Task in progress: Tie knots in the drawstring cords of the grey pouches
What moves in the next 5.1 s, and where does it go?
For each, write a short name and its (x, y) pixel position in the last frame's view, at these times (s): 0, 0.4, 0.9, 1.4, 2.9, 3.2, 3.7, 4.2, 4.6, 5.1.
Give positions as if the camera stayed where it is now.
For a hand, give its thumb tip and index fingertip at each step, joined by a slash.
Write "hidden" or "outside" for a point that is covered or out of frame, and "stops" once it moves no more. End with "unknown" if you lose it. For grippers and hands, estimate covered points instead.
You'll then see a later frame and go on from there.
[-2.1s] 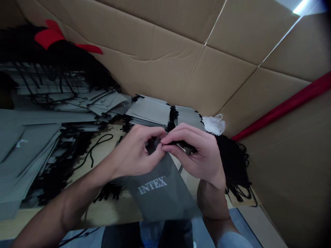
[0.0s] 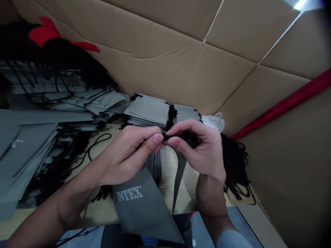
grey INTEX drawstring pouch: (140, 203) (140, 203) (138, 201) (131, 207) (168, 203) (165, 197) (138, 210) (143, 197) (143, 202) (156, 217)
grey INTEX drawstring pouch: (179, 174) (188, 181) (191, 194) (190, 194) (186, 174) (182, 172) (174, 172) (175, 183) (179, 187) (186, 185)
left hand: (163, 137)/(152, 156) (163, 132)/(150, 151) (159, 132)/(141, 151) (161, 140)/(142, 158) (162, 142)/(162, 149) (158, 146)/(161, 151) (156, 145)/(146, 167) (153, 141)/(148, 161) (155, 143)/(151, 165) (151, 152)/(149, 178)
right hand: (161, 145)/(166, 138) (183, 137)/(182, 129) (173, 151)/(190, 149) (168, 156)/(186, 151) (171, 145)/(168, 144) (161, 150)/(168, 149) (159, 160)/(166, 146) (152, 160)/(164, 146) (162, 159)/(167, 145) (168, 165)/(165, 148)

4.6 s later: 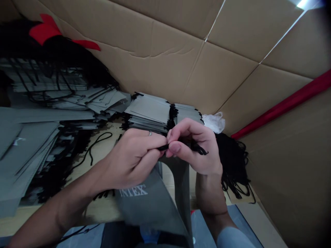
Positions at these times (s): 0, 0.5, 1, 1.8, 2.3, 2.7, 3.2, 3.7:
grey INTEX drawstring pouch: (146, 198) (159, 214) hidden hidden (129, 168) (120, 175) (131, 166) (132, 166)
grey INTEX drawstring pouch: (182, 185) (188, 182) (202, 150) (181, 167) (179, 189) (173, 191) (194, 150) (192, 159)
left hand: (157, 141)/(153, 163) (153, 149)/(152, 175) (148, 143)/(141, 146) (154, 119)/(124, 53) (127, 131)/(123, 128) (124, 129)/(121, 127) (117, 167)/(119, 169) (123, 173)/(120, 174)
right hand: (164, 157)/(169, 143) (171, 162)/(167, 146) (200, 114)/(204, 119) (174, 131)/(177, 131) (161, 148)/(166, 145) (158, 154)/(159, 144) (169, 147)/(158, 142) (159, 159)/(154, 153)

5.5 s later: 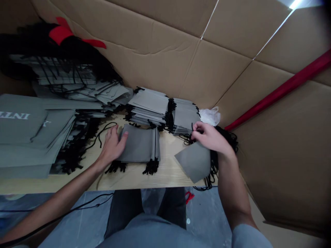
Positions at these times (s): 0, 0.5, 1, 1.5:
grey INTEX drawstring pouch: (195, 161) (219, 193) (185, 156) (187, 143)
loose black cord: (193, 129) (167, 135) (58, 94) (101, 142)
left hand: (129, 131)/(123, 124) (171, 166)/(176, 149) (82, 84)/(71, 106) (121, 121)/(116, 116)
right hand: (180, 134)/(183, 134) (181, 129)/(183, 125) (172, 114)/(174, 119) (175, 120)/(178, 118)

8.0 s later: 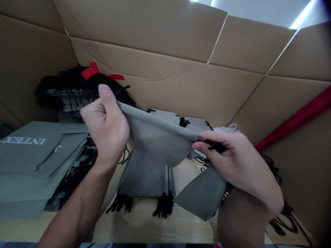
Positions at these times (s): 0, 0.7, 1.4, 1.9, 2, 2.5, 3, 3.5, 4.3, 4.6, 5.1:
grey INTEX drawstring pouch: (203, 194) (195, 194) (187, 178) (180, 167) (182, 169) (182, 176) (178, 190) (172, 180) (176, 192) (176, 185) (174, 185)
grey INTEX drawstring pouch: (158, 136) (157, 178) (159, 173) (160, 160) (163, 160) (162, 171) (156, 185) (152, 179) (151, 189) (149, 185) (147, 182)
left hand: (164, 95)/(160, 103) (176, 145)/(178, 150) (198, 139)/(181, 145) (178, 136)/(182, 140) (175, 135)/(180, 142) (167, 136)/(179, 146) (172, 138)/(177, 148) (175, 150)/(175, 152) (169, 154)/(171, 156) (168, 149)/(172, 149) (169, 150)/(172, 154)
right hand: (194, 142)/(203, 158) (185, 144)/(185, 145) (185, 140)/(188, 136) (186, 138)/(179, 139) (187, 139)/(178, 140) (187, 141)/(181, 143) (181, 146)/(181, 145) (186, 144)/(181, 148) (182, 154)/(182, 154) (182, 151)/(177, 149) (182, 152)/(179, 151)

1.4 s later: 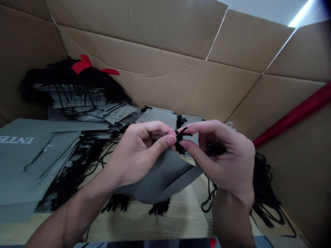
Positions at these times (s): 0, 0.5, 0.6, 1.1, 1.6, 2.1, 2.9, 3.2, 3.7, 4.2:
grey INTEX drawstring pouch: (184, 180) (176, 169) (178, 171) (178, 178) (174, 192) (168, 182) (172, 194) (172, 187) (170, 187) (174, 181)
grey INTEX drawstring pouch: (155, 176) (155, 162) (159, 162) (158, 173) (152, 188) (148, 181) (147, 192) (144, 188) (142, 185) (140, 185)
left hand: (195, 141)/(178, 147) (174, 138)/(178, 142) (172, 136)/(177, 143) (164, 137)/(176, 148) (168, 139)/(174, 149) (171, 151)/(171, 153) (166, 155)/(168, 158) (164, 150)/(169, 150) (166, 151)/(168, 155) (170, 146)/(167, 158)
right hand: (182, 141)/(184, 137) (183, 139)/(175, 140) (184, 140)/(175, 141) (183, 142)/(178, 144) (178, 147)/(178, 146) (183, 145)/(178, 149) (178, 155)/(178, 156) (178, 152)/(173, 150) (178, 153)/(175, 152) (178, 147)/(175, 148)

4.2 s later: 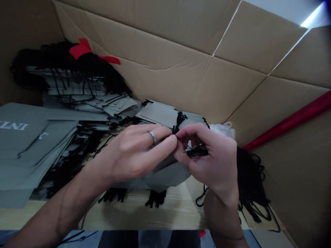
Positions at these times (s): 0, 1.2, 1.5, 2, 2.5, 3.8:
grey INTEX drawstring pouch: (173, 176) (193, 190) (181, 187) (176, 188) stops
grey INTEX drawstring pouch: (140, 178) (149, 171) (147, 173) (148, 172) (130, 189) (138, 175)
left hand: (172, 141)/(168, 153) (177, 140)/(177, 141) (170, 141)/(178, 146) (168, 140)/(173, 148) (164, 140)/(159, 150) (167, 139)/(164, 150)
right hand: (179, 143)/(177, 143) (184, 139)/(183, 134) (184, 137)/(187, 140) (171, 151)/(176, 146) (172, 148)/(176, 144) (179, 145)/(183, 142)

